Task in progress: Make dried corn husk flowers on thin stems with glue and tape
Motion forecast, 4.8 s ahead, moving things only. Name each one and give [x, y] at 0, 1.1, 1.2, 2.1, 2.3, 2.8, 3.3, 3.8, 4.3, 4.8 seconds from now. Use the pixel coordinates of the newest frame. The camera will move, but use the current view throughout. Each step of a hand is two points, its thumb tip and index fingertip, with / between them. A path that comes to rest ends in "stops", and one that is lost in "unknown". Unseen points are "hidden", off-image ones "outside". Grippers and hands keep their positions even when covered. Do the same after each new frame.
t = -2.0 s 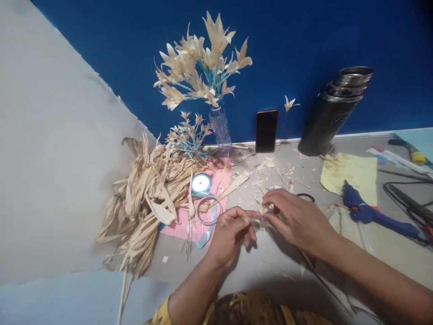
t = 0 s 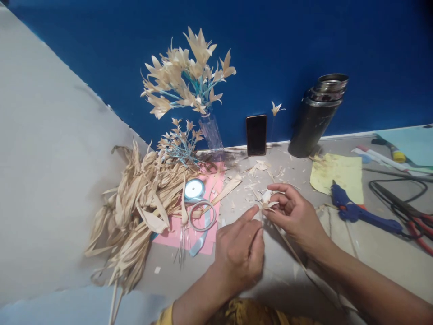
small corn husk flower: [266, 204] [267, 209] [267, 210] [257, 215] [258, 217] [260, 217] [252, 211] [251, 207] [259, 210] [266, 236]
left hand: [259, 234]/[269, 228] [263, 212]/[258, 212] [266, 216]/[258, 216] [263, 226]/[261, 232] [264, 227]/[262, 233] [266, 227]/[262, 233] [255, 208]/[248, 211] [260, 213]/[253, 217] [263, 218]/[259, 232] [269, 250]/[266, 252]
right hand: [262, 208]/[269, 190] [263, 214]/[266, 194] [264, 215]/[265, 195] [267, 222]/[259, 198] [268, 222]/[258, 191] [267, 217]/[258, 191] [256, 223]/[264, 216] [268, 214]/[266, 222] [268, 211]/[268, 219] [264, 233]/[268, 241]

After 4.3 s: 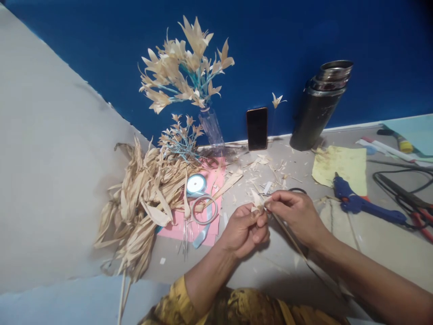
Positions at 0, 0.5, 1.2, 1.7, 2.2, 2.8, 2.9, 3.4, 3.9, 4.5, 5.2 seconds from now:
small corn husk flower: [259, 202] [266, 227] [279, 238] [266, 209] [263, 207] [267, 203] [267, 204] [262, 201] [248, 202] [252, 198] [259, 203]
left hand: [263, 209]/[259, 224] [268, 239]/[266, 242] [273, 243]/[265, 244] [262, 215]/[258, 218] [261, 213]/[259, 218] [270, 219]/[267, 213] [268, 216]/[267, 215] [260, 206]/[260, 218] [247, 198]/[250, 213] [250, 197]/[250, 217] [266, 208]/[262, 222]
right hand: [268, 203]/[268, 211] [264, 224]/[268, 232] [265, 232]/[271, 222] [263, 202]/[265, 200] [262, 219]/[263, 210] [263, 213]/[266, 207] [263, 215]/[264, 208] [261, 214]/[262, 206] [260, 210]/[259, 206] [261, 207]/[267, 200] [266, 203]/[264, 207]

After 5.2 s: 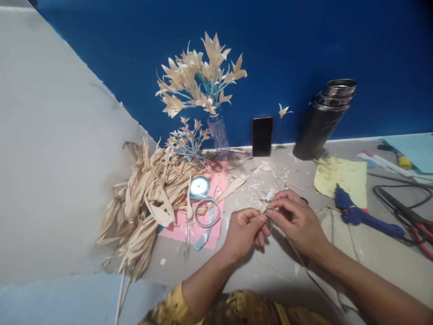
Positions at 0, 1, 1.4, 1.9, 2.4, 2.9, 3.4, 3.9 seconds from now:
small corn husk flower: [263, 209] [260, 215] [259, 216] [263, 221] [252, 210] [250, 203] [218, 195] [217, 216]
thin wooden skewer: [290, 244] [290, 244] [290, 244] [290, 244] [290, 244] [290, 244] [290, 244] [274, 222]
left hand: [270, 214]/[266, 228] [267, 219]/[254, 224] [266, 222]/[253, 222] [258, 219]/[258, 229] [247, 205]/[249, 212] [248, 208]/[246, 207] [222, 201]/[218, 209] [213, 218]/[212, 215]
right hand: [270, 209]/[268, 213] [276, 202]/[273, 204] [273, 206]/[270, 207] [269, 216]/[273, 225] [275, 208]/[278, 219] [281, 198]/[282, 208] [300, 202]/[306, 210] [291, 241]/[297, 247]

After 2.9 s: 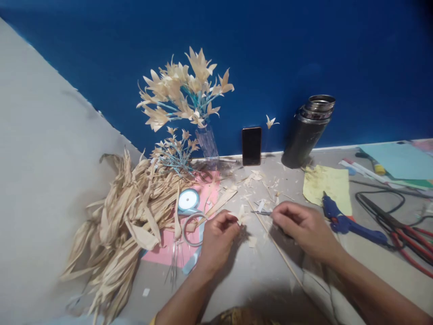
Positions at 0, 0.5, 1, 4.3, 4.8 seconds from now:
small corn husk flower: [242, 218] [209, 210] [208, 235] [222, 242] [222, 242]
thin wooden skewer: [276, 246] [276, 246] [268, 237] hidden hidden
left hand: [240, 225]/[238, 224] [213, 219]/[208, 227] [203, 239]/[202, 235] [171, 273]/[168, 281] [171, 284]/[170, 282]
right hand: [273, 214]/[274, 224] [292, 214]/[298, 221] [285, 256]/[292, 262] unknown

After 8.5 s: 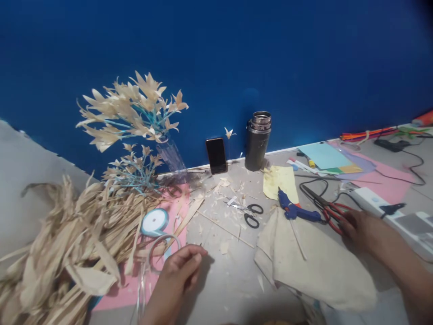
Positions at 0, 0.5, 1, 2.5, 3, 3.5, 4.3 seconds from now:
small corn husk flower: [196, 256] [196, 256] [196, 256] [196, 256] [196, 256] [196, 256] [214, 242]
thin metal stem wire: [202, 246] [214, 239] [201, 237] [206, 260] [249, 254] [249, 214] [217, 236]
left hand: [205, 251]/[204, 256] [213, 250]/[211, 257] [197, 253]/[198, 258] [202, 254]/[205, 253] [243, 258]/[241, 263] [203, 275]/[206, 282] [205, 245]/[201, 245]

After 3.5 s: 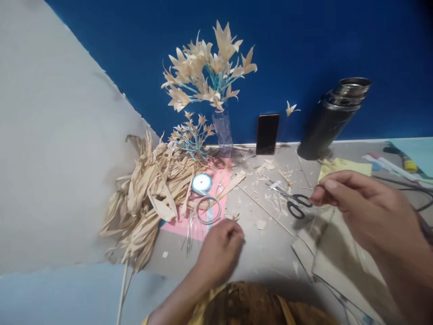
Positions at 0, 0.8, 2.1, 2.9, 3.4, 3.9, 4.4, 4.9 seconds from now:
small corn husk flower: [235, 218] [255, 213] [252, 199] [253, 202] [255, 203] [256, 204] [251, 201] [254, 208]
thin metal stem wire: [304, 199] [260, 209] [257, 212] [258, 214] [259, 214] [260, 215] [259, 216] [260, 219]
left hand: [241, 236]/[243, 242] [249, 212]/[244, 211] [256, 203]/[253, 206] [260, 208]/[257, 211] [263, 208]/[261, 211] [266, 208]/[259, 214] [259, 204]/[257, 212] [265, 212]/[262, 223]
right hand: [318, 182]/[313, 192] [268, 206]/[262, 210] [264, 213]/[253, 221] [260, 217]/[267, 236] [260, 217]/[270, 239] [260, 215]/[259, 235] [261, 218]/[263, 222] [260, 220]/[268, 232]

